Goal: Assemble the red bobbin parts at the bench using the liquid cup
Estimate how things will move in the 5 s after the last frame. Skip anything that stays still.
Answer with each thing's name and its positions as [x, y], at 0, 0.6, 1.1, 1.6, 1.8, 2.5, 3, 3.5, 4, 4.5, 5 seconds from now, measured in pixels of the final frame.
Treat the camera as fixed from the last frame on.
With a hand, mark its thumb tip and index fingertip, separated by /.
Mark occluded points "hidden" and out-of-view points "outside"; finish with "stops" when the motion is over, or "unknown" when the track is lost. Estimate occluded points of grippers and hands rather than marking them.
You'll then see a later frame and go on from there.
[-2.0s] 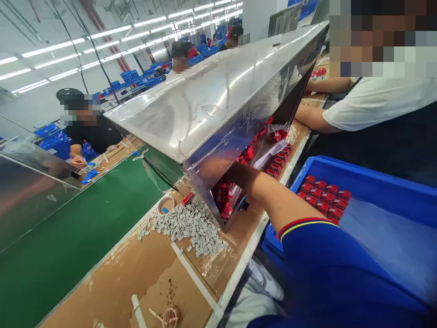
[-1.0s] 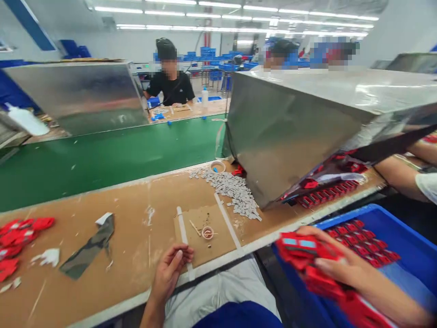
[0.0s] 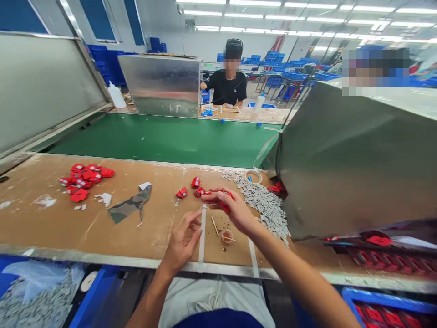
red plastic bobbin part: [226, 199] [225, 246] [208, 249] [208, 248] [209, 248] [211, 250] [212, 249] [212, 250] [212, 250] [210, 249] [210, 247]
thin applicator stick: [231, 239] [231, 239] [231, 239] [231, 231] [231, 231] [220, 243] [218, 243] [218, 241] [219, 241] [232, 236] [231, 234]
left hand: [200, 230]/[201, 216] [229, 252]/[232, 235] [216, 252]/[213, 244] [216, 255]/[213, 246] [215, 255]/[213, 243] [216, 252]/[214, 247] [217, 253]/[215, 247] [216, 253]/[215, 247] [215, 253]/[215, 247] [214, 252]/[213, 246] [212, 252]/[213, 236]
right hand: [213, 194]/[205, 191] [239, 233]/[215, 232] [239, 240]/[239, 225] [235, 231]/[231, 233] [235, 232]/[233, 235] [227, 243]/[229, 248] [223, 243]/[226, 248] [222, 243]/[224, 248] [221, 243]/[222, 248] [235, 235]/[234, 238] [251, 213]/[245, 213]

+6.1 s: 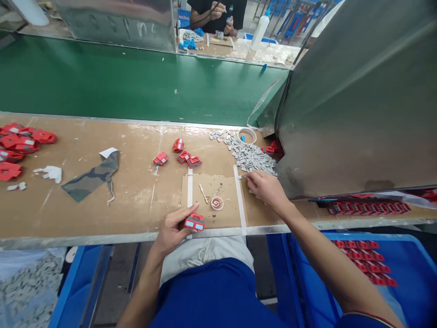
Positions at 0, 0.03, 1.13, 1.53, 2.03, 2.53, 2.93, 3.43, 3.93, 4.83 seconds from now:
red plastic bobbin part: [195, 222] [194, 222] [196, 226] [196, 226] [198, 228] [198, 231] [200, 231] [200, 229] [201, 234] [213, 227]
small grey plastic insert: [247, 177] [247, 176] [242, 203] [244, 200] [246, 208] [205, 226] [206, 226] [206, 225] [207, 233] [215, 227]
left hand: [198, 227]/[199, 206] [198, 228]/[199, 206] [199, 231]/[200, 215] [200, 232]/[201, 215] [199, 232]/[203, 215] [199, 234]/[202, 220] [201, 235]/[204, 221] [202, 233]/[205, 223] [203, 238]/[208, 226] [206, 237]/[208, 229]
right hand: [250, 179]/[246, 180] [251, 179]/[248, 180] [244, 205]/[240, 205] [249, 204]/[243, 203] [248, 209]/[247, 214] [205, 224]/[206, 232] [206, 225]/[208, 233] [208, 226]/[208, 238] [205, 229]/[208, 236] [209, 235]/[209, 222]

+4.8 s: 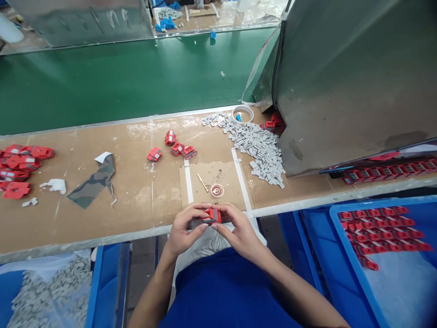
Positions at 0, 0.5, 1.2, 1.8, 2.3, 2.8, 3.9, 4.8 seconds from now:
red plastic bobbin part: [213, 215] [206, 218] [205, 218] [215, 225] [349, 180] hidden hidden hidden
red plastic bobbin part: [154, 154] [154, 154] [154, 154] [154, 154] [156, 157] [168, 178] [192, 204] [203, 208]
thin applicator stick: [221, 189] [221, 189] [221, 189] [221, 189] [221, 189] [221, 189] [222, 184] [210, 200]
small grey plastic insert: [215, 215] [206, 219] [211, 222] [215, 225] hidden hidden hidden hidden
left hand: [207, 227]/[208, 218] [200, 223]/[201, 222] [207, 227]/[211, 212] [202, 221]/[208, 205] [161, 164]/[158, 159] [173, 177]/[168, 169] [199, 207]/[196, 201] [208, 211]/[206, 205]
right hand: [211, 224]/[209, 211] [204, 225]/[202, 216] [214, 221]/[210, 220] [226, 226]/[227, 234] [351, 181]/[346, 184] [328, 190]/[332, 197] [223, 183]/[224, 184] [216, 200]/[215, 199]

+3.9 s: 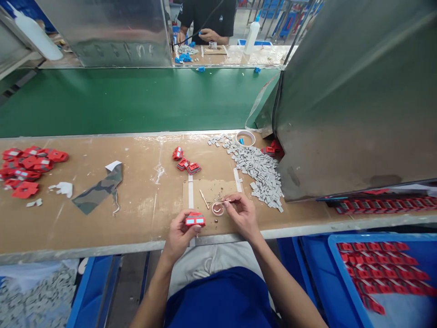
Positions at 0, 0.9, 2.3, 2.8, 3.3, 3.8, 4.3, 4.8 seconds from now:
red plastic bobbin part: [195, 220] [204, 225] [202, 224] [202, 224] [201, 225] [202, 225] [204, 235] [205, 236]
thin applicator stick: [224, 202] [212, 218] [222, 207] stops
small grey plastic insert: hidden hidden hidden [252, 184] [252, 186] [244, 207] [213, 227] [213, 228]
left hand: [201, 224]/[198, 217] [209, 228]/[207, 223] [207, 229]/[206, 222] [207, 229]/[205, 222] [205, 229]/[204, 222] [206, 230]/[206, 218] [206, 238]/[209, 226] [208, 238]/[211, 228]
right hand: [225, 201]/[226, 203] [218, 218]/[217, 217] [226, 212]/[224, 205] [255, 186]/[251, 187] [255, 191]/[246, 190] [247, 210]/[243, 210] [215, 227]/[210, 226] [213, 228]/[214, 236]

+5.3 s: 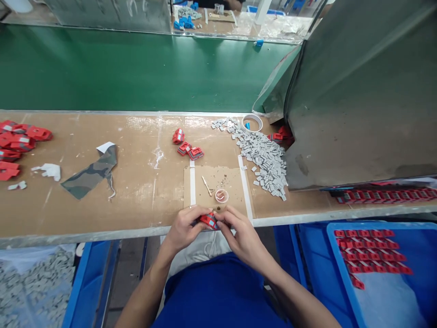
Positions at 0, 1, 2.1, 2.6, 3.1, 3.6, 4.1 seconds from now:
red plastic bobbin part: [209, 220] [212, 232] [212, 220] [212, 220] [210, 224] [264, 228] [343, 196]
small grey plastic insert: [216, 218] [218, 229] [213, 220] [213, 226] [208, 226] hidden hidden
left hand: [212, 224]/[214, 216] [213, 231]/[221, 226] [206, 226]/[207, 226] [210, 230]/[214, 213] [211, 231]/[220, 217] [203, 176]/[207, 167] [198, 158]/[189, 157]
right hand: [218, 220]/[216, 228] [215, 228]/[221, 235] [215, 229]/[211, 216] [221, 226]/[219, 213] [218, 225]/[220, 233] [279, 228]/[277, 236] [341, 197]/[333, 197]

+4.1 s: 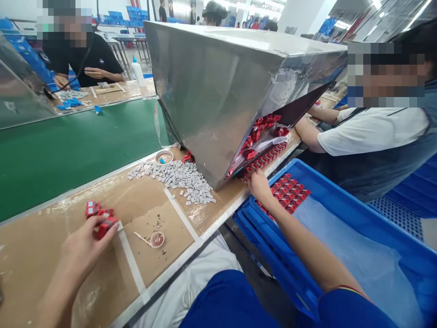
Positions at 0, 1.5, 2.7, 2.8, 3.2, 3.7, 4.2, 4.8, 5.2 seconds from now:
red plastic bobbin part: [106, 226] [138, 280] [144, 278] [144, 277] [143, 278] [141, 279] [142, 278] [141, 285] [141, 284]
thin applicator stick: [159, 239] [155, 237] [142, 269] [143, 269] [142, 268] [157, 247] stops
small grey plastic insert: hidden hidden hidden hidden hidden hidden [188, 202] [184, 229] [184, 226]
left hand: [117, 223]/[109, 227] [147, 277]/[143, 272] [149, 277]/[147, 271] [149, 278]/[147, 271] [148, 278]/[145, 271] [145, 278]/[144, 271] [145, 280]/[144, 271] [144, 287]/[143, 265] [144, 288]/[143, 267]
right hand: [248, 177]/[245, 180] [155, 234]/[155, 238] [147, 267]/[149, 269] [148, 266]/[149, 270] [150, 262]/[153, 264] [161, 248]/[160, 232] [188, 205]/[188, 208] [185, 229]/[184, 231] [185, 230]/[182, 227]

